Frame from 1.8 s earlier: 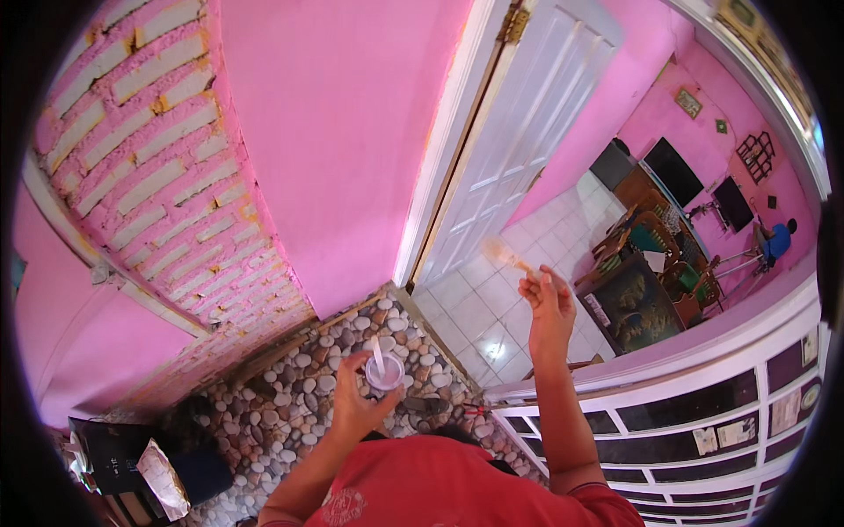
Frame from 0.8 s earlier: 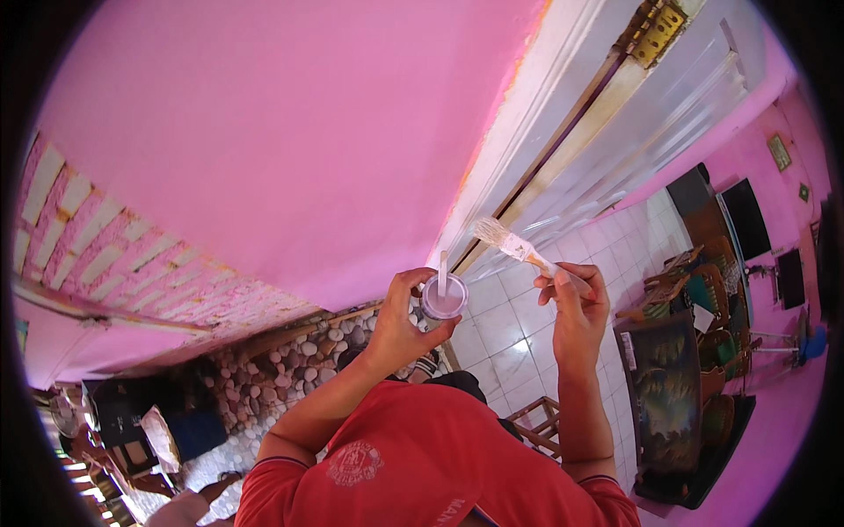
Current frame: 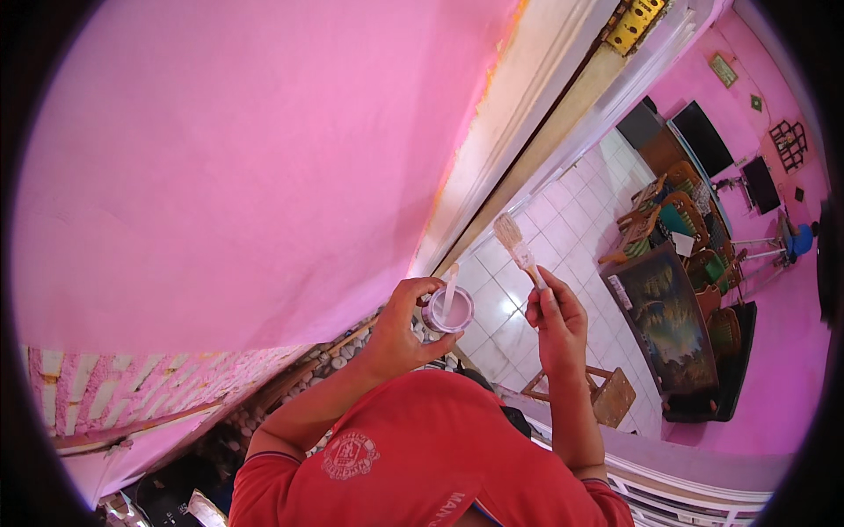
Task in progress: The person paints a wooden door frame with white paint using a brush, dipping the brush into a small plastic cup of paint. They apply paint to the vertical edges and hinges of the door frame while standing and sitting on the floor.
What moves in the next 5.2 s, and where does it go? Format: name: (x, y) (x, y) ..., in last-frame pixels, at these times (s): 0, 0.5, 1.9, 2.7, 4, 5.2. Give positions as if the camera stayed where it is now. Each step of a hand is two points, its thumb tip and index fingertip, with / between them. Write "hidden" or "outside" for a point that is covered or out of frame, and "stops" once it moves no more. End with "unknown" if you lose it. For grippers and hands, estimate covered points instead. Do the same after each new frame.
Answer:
paint brush with red-tipped handle: (524, 257) (493, 248) (474, 299) (474, 269) (453, 260) (490, 296)
flat stirring stick: (451, 289) (461, 296) hidden (453, 286) (455, 287) (452, 269)
right hand: (546, 289)/(542, 266) (482, 284)/(490, 278) (472, 313)/(475, 299) (468, 287)/(472, 279) (462, 285)/(474, 268) (518, 296)/(514, 283)

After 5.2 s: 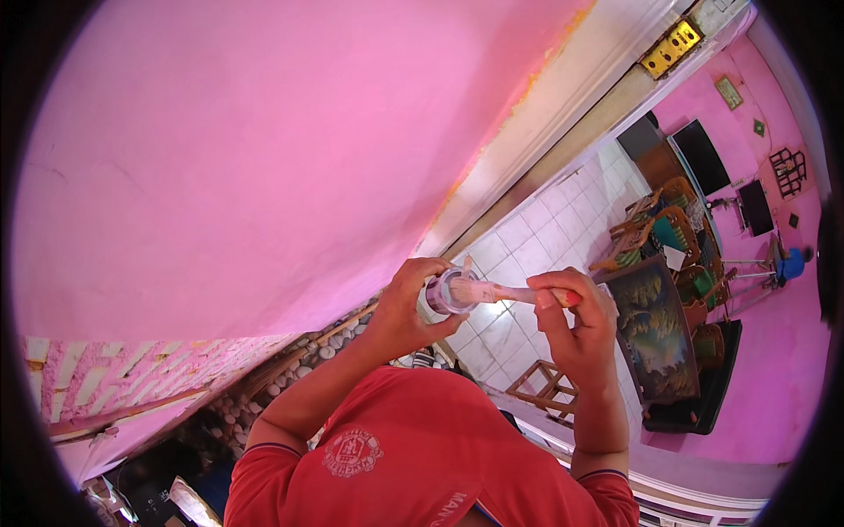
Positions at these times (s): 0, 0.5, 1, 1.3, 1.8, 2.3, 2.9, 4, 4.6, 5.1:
paint brush with red-tipped handle: (512, 294) (512, 285) (513, 274) (514, 277) (575, 229) (620, 162) (621, 148) (571, 186) (563, 189) (582, 168)
small plastic paint cup: (452, 291) (451, 288) (456, 280) (463, 275) (469, 265) (446, 276) (437, 284) (422, 295) stops
flat stirring stick: (467, 265) (464, 261) (467, 252) (475, 250) (477, 245) (452, 257) (444, 264) (430, 275) stops
left hand: (461, 317)/(449, 267) (457, 314)/(445, 265) (462, 306)/(451, 253) (471, 301)/(458, 250) (475, 293)/(459, 242) (452, 301)/(436, 254) (446, 309)/(427, 261) (431, 319)/(412, 273) stops
right hand: (538, 295)/(536, 283) (539, 286)/(536, 274) (570, 266)/(554, 266) (565, 274)/(548, 274) (616, 244)/(601, 238) (627, 180)/(633, 167) (616, 177)/(624, 159) (572, 213)/(577, 199) (557, 213)/(564, 198) (576, 193)/(583, 179)

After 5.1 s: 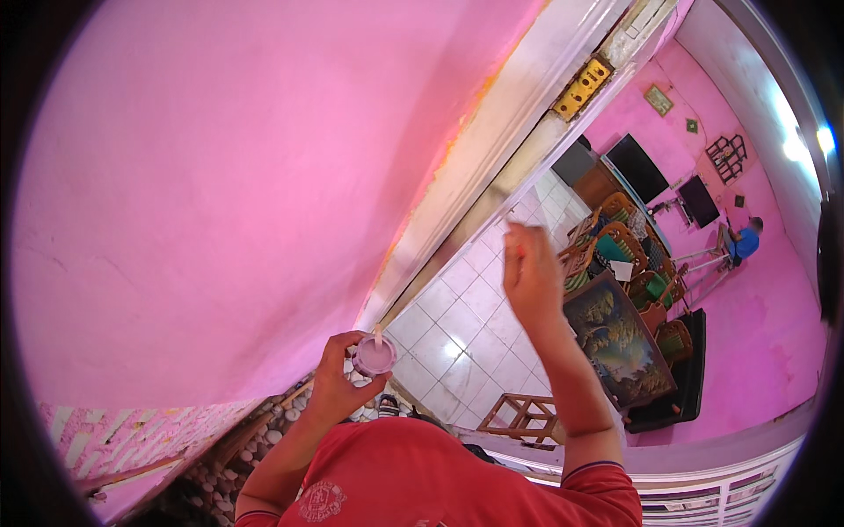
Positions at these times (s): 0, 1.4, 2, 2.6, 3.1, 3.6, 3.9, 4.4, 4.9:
paint brush with red-tipped handle: (509, 216) (578, 164) (564, 187) (581, 156) (611, 158) (660, 78) (677, 52) (706, 5) (690, 9)
right hand: (506, 241)/(510, 226) (574, 199)/(582, 180) (561, 217)/(571, 200) (581, 183)/(588, 167) (622, 184)/(629, 170) (674, 92)/(679, 83) (690, 65)/(693, 59) (705, 42)/(707, 18) (692, 66)/(681, 24)

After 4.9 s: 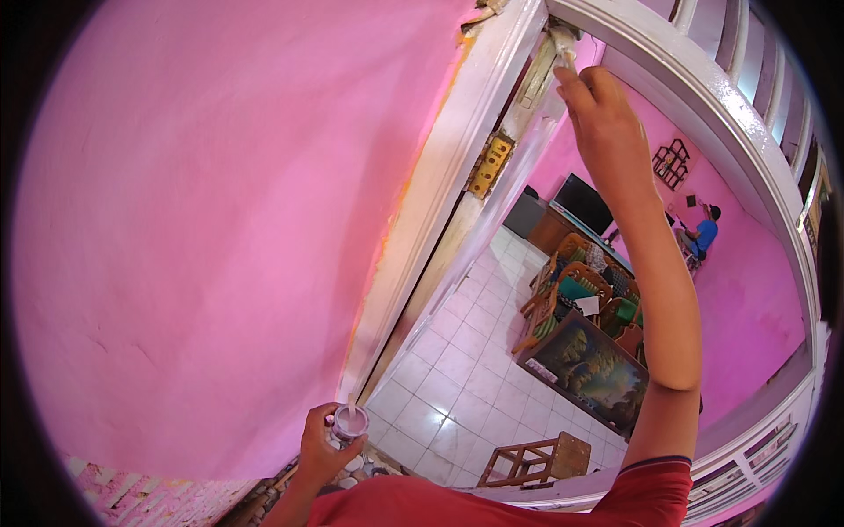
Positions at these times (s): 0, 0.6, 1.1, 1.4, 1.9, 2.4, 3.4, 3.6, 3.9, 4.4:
paint brush with red-tipped handle: (568, 58) (539, 96) (518, 143) (551, 91) (569, 83) (557, 77) (476, 256) (449, 289) (417, 333) (460, 275)
right hand: (577, 112)/(561, 77) (568, 140)/(542, 107) (555, 188)/(527, 157) (574, 146)/(557, 116) (577, 89)/(582, 84) (578, 75)/(582, 70) (488, 283)/(490, 265) (453, 316)/(454, 300) (425, 352)/(425, 341) (459, 311)/(464, 298)

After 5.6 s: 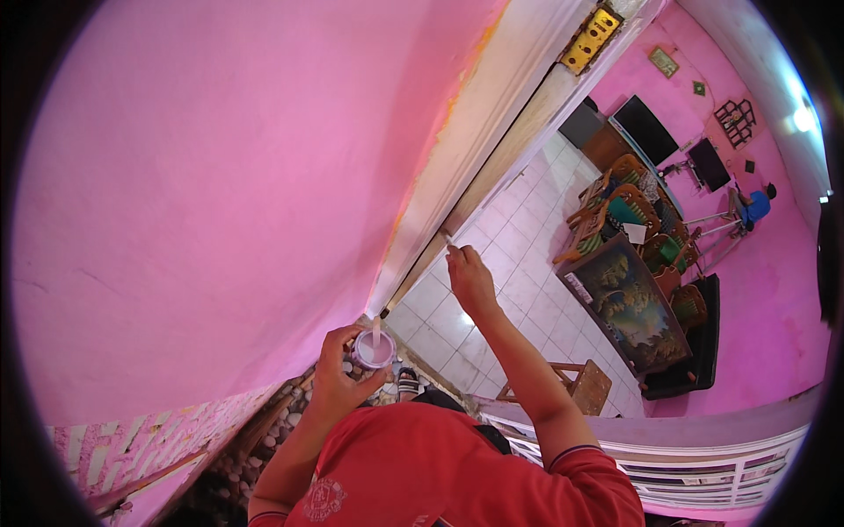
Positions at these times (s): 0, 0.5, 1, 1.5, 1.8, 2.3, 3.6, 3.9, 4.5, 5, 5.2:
paint brush with red-tipped handle: (451, 246) (436, 255) (456, 244) (451, 248) (492, 210) (435, 293) (442, 287) (442, 291) (430, 285) (437, 277) (436, 279)
right hand: (450, 260)/(451, 249) (434, 272)/(436, 260) (454, 261)/(456, 249) (451, 262)/(452, 251) (491, 235)/(495, 220) (445, 296)/(445, 299) (453, 301)/(444, 295) (455, 301)/(449, 300) (436, 287)/(432, 294) (444, 282)/(437, 283) (446, 287)/(442, 286)

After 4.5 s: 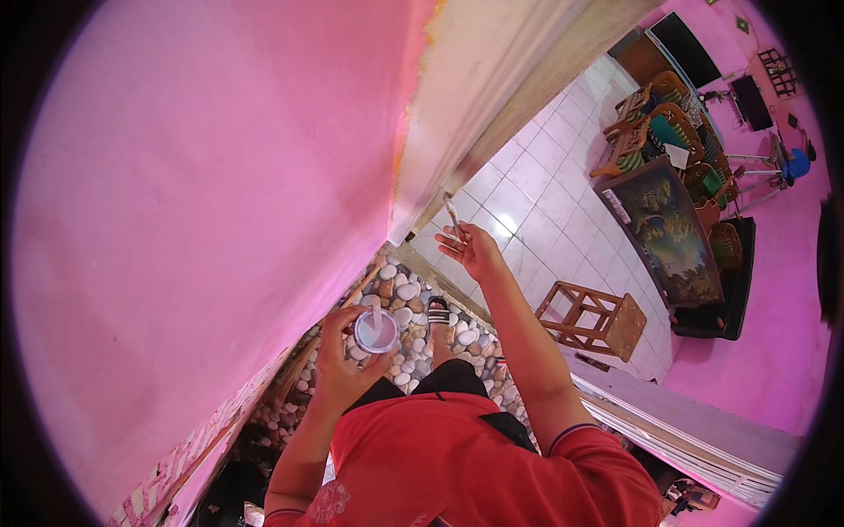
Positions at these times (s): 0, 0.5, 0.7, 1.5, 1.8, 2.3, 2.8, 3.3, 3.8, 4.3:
paint brush with red-tipped handle: (455, 221) (463, 212) (462, 215) (455, 230) (450, 226) (445, 215) (439, 218) (449, 218) (439, 246) (406, 279)
small plastic paint cup: (376, 331) (379, 330) (389, 330) (402, 321) (390, 304) (398, 286) (398, 287) (398, 283) (400, 277) (395, 276)
flat stirring stick: (377, 315) (382, 314) (389, 315) (401, 311) (389, 295) (398, 279) (398, 278) (399, 275) (402, 270) (395, 266)
left hand: (390, 350)/(357, 310) (390, 349)/(365, 310) (399, 349)/(376, 313) (412, 333)/(391, 308) (397, 315)/(380, 294) (403, 296)/(390, 279) (404, 296)/(390, 279) (404, 292)/(391, 276) (406, 287)/(392, 270) (401, 284)/(388, 268)
right hand: (463, 223)/(457, 233) (472, 218)/(463, 219) (474, 227)/(470, 222) (460, 237)/(462, 228) (453, 230)/(454, 222) (447, 215)/(450, 214) (441, 220)/(444, 217) (451, 222)/(454, 217) (446, 249)/(446, 241) (412, 282)/(411, 275)

